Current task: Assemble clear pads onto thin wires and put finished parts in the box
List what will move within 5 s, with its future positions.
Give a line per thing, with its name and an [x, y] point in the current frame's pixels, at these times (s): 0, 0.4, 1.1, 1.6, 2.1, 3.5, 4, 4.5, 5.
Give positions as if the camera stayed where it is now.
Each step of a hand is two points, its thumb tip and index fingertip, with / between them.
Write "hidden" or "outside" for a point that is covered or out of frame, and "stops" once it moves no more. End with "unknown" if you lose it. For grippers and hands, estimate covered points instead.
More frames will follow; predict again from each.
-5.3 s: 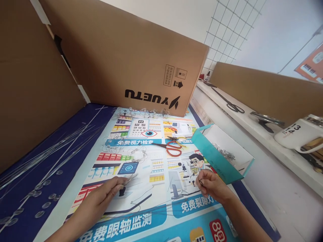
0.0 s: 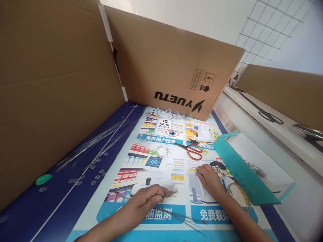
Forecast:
bundle of short thin wires: [171, 193] [158, 179] [105, 146] [80, 141] [67, 140] hidden hidden [112, 157] [122, 159]
left hand: [162, 196]/[168, 199] [154, 183]/[153, 194] [103, 155]/[109, 161] [79, 152]/[89, 157] [66, 151]/[75, 156] unknown
right hand: [198, 173]/[196, 171] [197, 167]/[194, 165] [149, 224]/[148, 205] [157, 219]/[153, 219] [161, 216]/[155, 211] [120, 147]/[119, 152] [92, 132]/[88, 135] [158, 176]/[155, 177] [169, 197]/[165, 195]

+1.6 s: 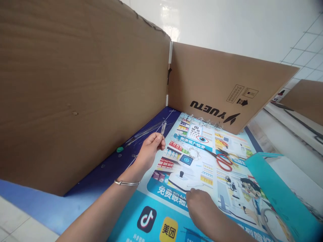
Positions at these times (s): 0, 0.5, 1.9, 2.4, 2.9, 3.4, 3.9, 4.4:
bundle of short thin wires: [163, 130] [159, 127] hidden hidden [173, 145] [176, 148] [177, 149] [179, 150]
right hand: [194, 205]/[190, 205] [198, 204]/[192, 199] [174, 140]/[172, 144] [152, 126]/[149, 127] [196, 171]/[192, 171] [204, 192]/[200, 189] [200, 179]/[197, 180] [195, 192]/[194, 178]

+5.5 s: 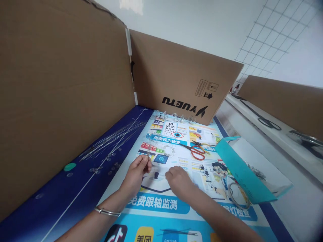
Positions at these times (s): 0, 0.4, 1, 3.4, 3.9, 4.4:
bundle of short thin wires: [148, 154] [151, 153] [153, 152] hidden hidden [170, 176]
right hand: [171, 178]/[169, 179] [178, 179]/[177, 175] [226, 184]/[222, 183] unknown

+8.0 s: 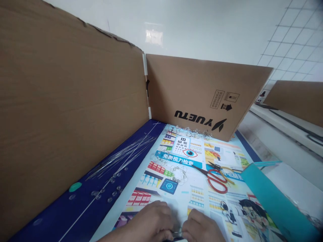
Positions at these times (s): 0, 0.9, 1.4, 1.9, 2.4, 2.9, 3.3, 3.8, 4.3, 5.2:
short thin wire: hidden hidden hidden [175, 215] [184, 206] [182, 205] [184, 203] [185, 200] [186, 195] [184, 194]
left hand: [174, 239]/[171, 240] [164, 212]/[164, 218] [165, 208]/[165, 214] [163, 212]/[167, 217] [181, 209]/[178, 215] [179, 210]/[176, 211] [175, 201]/[175, 210] [177, 199]/[180, 207] [178, 196]/[183, 200] [177, 195]/[182, 199]

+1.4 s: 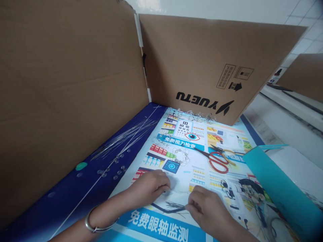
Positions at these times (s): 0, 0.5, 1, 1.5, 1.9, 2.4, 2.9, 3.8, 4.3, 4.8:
short thin wire: hidden [178, 191] [187, 184] [185, 183] [187, 182] [187, 179] [189, 175] [187, 174] stops
left hand: [168, 186]/[168, 191] [166, 188]/[170, 193] [184, 187]/[181, 191] [181, 187]/[179, 188] [177, 180]/[178, 187] [180, 178]/[183, 185] [181, 175]/[186, 179] [180, 174]/[185, 178] [183, 173]/[186, 175] [185, 174]/[183, 177]
right hand: [191, 202]/[192, 207] [187, 192]/[185, 199] [194, 187]/[191, 194] [193, 187]/[189, 193] [194, 186]/[192, 194] [196, 184]/[190, 189] [196, 181]/[192, 184] [195, 181]/[191, 183] [191, 176]/[190, 179] [189, 175]/[188, 178]

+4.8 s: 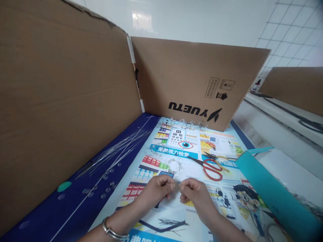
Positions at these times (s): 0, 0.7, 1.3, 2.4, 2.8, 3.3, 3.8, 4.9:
short thin wire: hidden hidden hidden hidden [178, 220] [180, 210] [181, 200] [180, 194]
left hand: [176, 184]/[175, 188] [175, 185]/[174, 190] [175, 184]/[173, 189] [166, 191]/[171, 186] [172, 190]/[172, 194] [170, 208]/[169, 218] [171, 206]/[175, 209] [169, 195]/[177, 200]
right hand: [181, 185]/[181, 189] [182, 185]/[182, 189] [181, 186]/[181, 189] [180, 230]/[180, 229] [185, 221]/[185, 226] [188, 215]/[187, 219] [188, 204]/[185, 211] [183, 200]/[183, 200]

